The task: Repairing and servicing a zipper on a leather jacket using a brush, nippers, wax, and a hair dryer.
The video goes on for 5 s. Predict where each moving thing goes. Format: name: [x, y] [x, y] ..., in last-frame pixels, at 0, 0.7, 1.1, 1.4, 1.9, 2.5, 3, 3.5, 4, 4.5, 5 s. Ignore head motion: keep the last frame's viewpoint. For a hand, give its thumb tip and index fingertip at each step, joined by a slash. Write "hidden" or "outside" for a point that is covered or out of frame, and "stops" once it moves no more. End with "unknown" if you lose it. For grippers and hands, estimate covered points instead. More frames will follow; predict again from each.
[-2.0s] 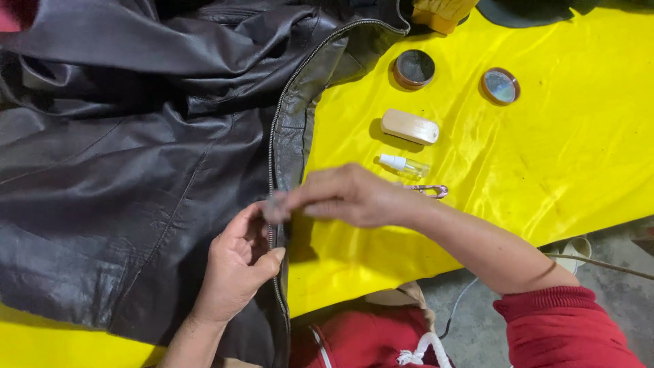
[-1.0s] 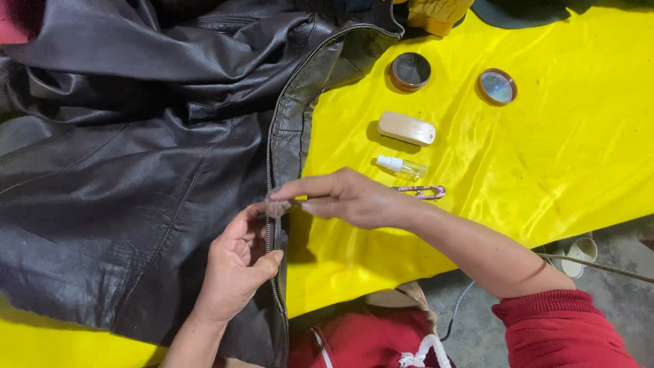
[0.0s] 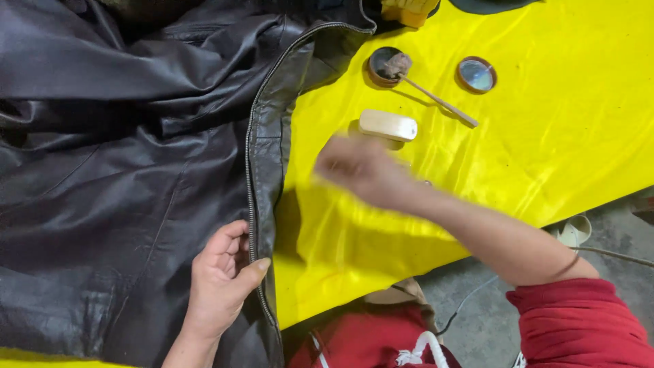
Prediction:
dark leather jacket: [148, 164] [144, 156] [145, 153] [147, 150] [165, 145] [145, 157] [134, 170] [139, 172] [137, 169] [134, 170] [128, 195]
wooden bristle brush: [387, 125] [387, 125] [387, 125] [387, 125] [387, 125] [375, 117] [261, 186] [267, 156] [263, 192] [266, 184] [269, 171]
left hand: [267, 261]/[254, 225] [255, 240]/[257, 234] [254, 244]/[258, 241] [267, 239]/[264, 247] [262, 230]/[251, 255] [264, 232]/[264, 236] [261, 233]/[256, 239] [264, 236]/[253, 251] [262, 232]/[261, 236] [265, 233]/[261, 239] [267, 253]/[242, 267]
right hand: [317, 173]/[325, 175] [260, 230]/[271, 236] [259, 216]/[272, 226] [263, 220]/[273, 228] [268, 198]/[277, 205] [375, 128]/[359, 118] [275, 208]/[247, 201] [280, 169]/[258, 167] [261, 201]/[252, 168] [252, 216]/[247, 170] [255, 212]/[255, 160]

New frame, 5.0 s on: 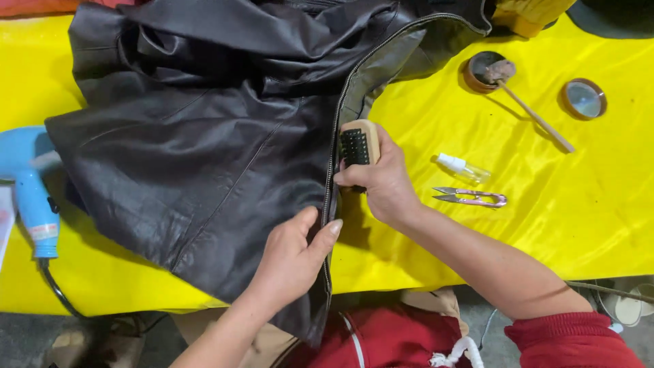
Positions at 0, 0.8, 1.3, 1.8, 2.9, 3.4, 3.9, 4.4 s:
dark leather jacket: [235, 138] [244, 121] [243, 121] [250, 117] [247, 115] [253, 115] [279, 99] [255, 105]
wooden bristle brush: [359, 146] [341, 184] [335, 231] [343, 190] [347, 181] [330, 220] [483, 127] [502, 135]
left hand: [336, 223]/[309, 230] [325, 231]/[314, 248] [328, 235]/[318, 245] [330, 235]/[324, 245] [321, 238]/[318, 243] [317, 241]/[315, 244] [319, 224]/[314, 210] [313, 219]/[318, 217]
right hand: [336, 181]/[347, 134] [338, 197]/[322, 178] [324, 231]/[311, 209] [329, 220]/[326, 165] [333, 204]/[327, 178] [325, 221]/[314, 197] [480, 125]/[482, 102] [451, 165]/[450, 152]

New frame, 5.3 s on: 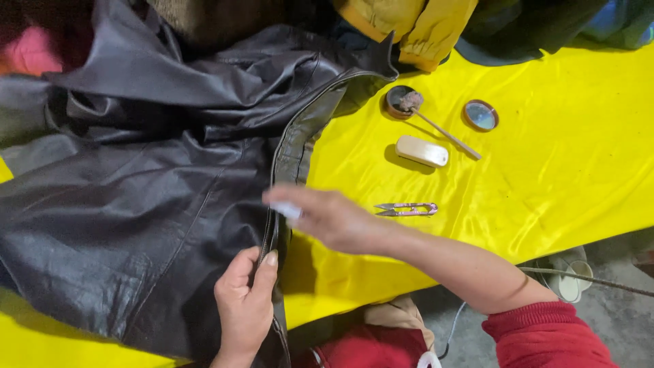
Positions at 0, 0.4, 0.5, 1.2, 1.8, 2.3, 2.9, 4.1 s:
dark leather jacket: [176, 172] [185, 163] [192, 161] [207, 143] [216, 138] [216, 140] [217, 138] [206, 143]
small clear spray bottle: [292, 213] [302, 192] [321, 159] [388, 162] stops
left hand: [274, 255]/[277, 264] [274, 256]/[274, 258] [271, 257]/[271, 257] [279, 262]/[270, 246] [290, 237]/[278, 247] [292, 227]/[278, 246] [288, 236]/[282, 245] [277, 270]/[274, 271]
right hand: [296, 214]/[276, 188] [302, 192]/[280, 171] [321, 172]/[305, 141] [274, 223]/[289, 226] [289, 212]/[292, 180] [287, 202]/[291, 171] [291, 192]/[295, 184] [275, 252]/[264, 233]

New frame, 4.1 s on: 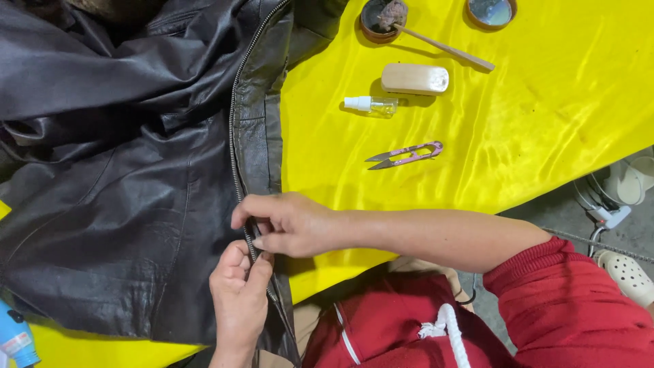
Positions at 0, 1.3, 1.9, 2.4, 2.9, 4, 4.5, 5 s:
dark leather jacket: [145, 143] [143, 170] [144, 173] [141, 171] [141, 162] stops
pink thread nippers: [406, 155] [359, 181] [280, 235] [288, 195] [272, 195] [282, 185] [283, 163] [270, 195]
left hand: [268, 253]/[265, 255] [277, 247]/[275, 235] [274, 250]/[273, 243] [276, 248]/[269, 232] [258, 231]/[258, 223] [264, 233]/[259, 229] [270, 212]/[271, 216] [261, 215]/[262, 229]
right hand: [257, 238]/[240, 223] [349, 171]/[345, 170] [290, 248]/[267, 218] [272, 224]/[272, 197] [257, 218]/[269, 212] [260, 205]/[270, 189] [268, 197]/[267, 162] [269, 209]/[255, 189]

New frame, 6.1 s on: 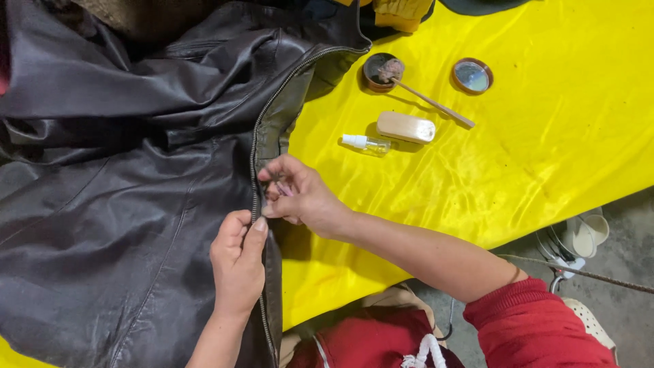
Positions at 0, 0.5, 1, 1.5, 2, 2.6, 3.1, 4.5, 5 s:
dark leather jacket: [155, 166] [147, 177] [160, 179] [137, 189] [149, 179] [158, 177] [153, 180] stops
pink thread nippers: [282, 188] [270, 208] [274, 180] [239, 157] [275, 248] [279, 232] [274, 240] [256, 277] [247, 277]
left hand: [261, 222]/[261, 226] [254, 224]/[254, 233] [260, 223]/[259, 217] [253, 298]/[247, 294] [264, 299]/[260, 298] [256, 290]/[258, 298] [251, 286]/[253, 294] [243, 308]/[250, 308] [247, 309]/[246, 315]
right hand: [262, 209]/[263, 179] [267, 220]/[262, 204] [257, 197]/[262, 189] [223, 173]/[233, 172] [259, 276]/[256, 241] [265, 268]/[258, 223] [262, 277]/[248, 225] [247, 303]/[229, 255] [252, 281]/[235, 264]

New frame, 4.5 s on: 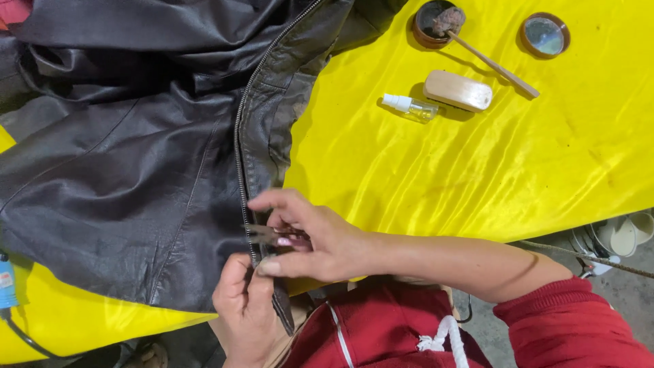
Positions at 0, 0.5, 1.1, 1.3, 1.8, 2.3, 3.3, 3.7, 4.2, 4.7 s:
pink thread nippers: [281, 237] [272, 236] [289, 206] [289, 203] [292, 198] [297, 201] [295, 194] [298, 192] [297, 199] [298, 180]
left hand: [265, 266]/[271, 267] [269, 267]/[266, 273] [293, 271]/[279, 274] [298, 270]/[281, 271] [270, 262]/[275, 281] [280, 262]/[282, 265] [273, 249]/[267, 246] [274, 235]/[267, 233] [271, 221]/[263, 227] [274, 225]/[275, 229]
right hand: [271, 263]/[254, 212] [277, 240]/[260, 221] [271, 230]/[270, 202] [272, 230]/[268, 201] [278, 230]/[272, 194] [280, 234]/[273, 195] [271, 223]/[275, 189] [276, 220]/[277, 181] [278, 227]/[276, 188] [275, 204]/[281, 179]

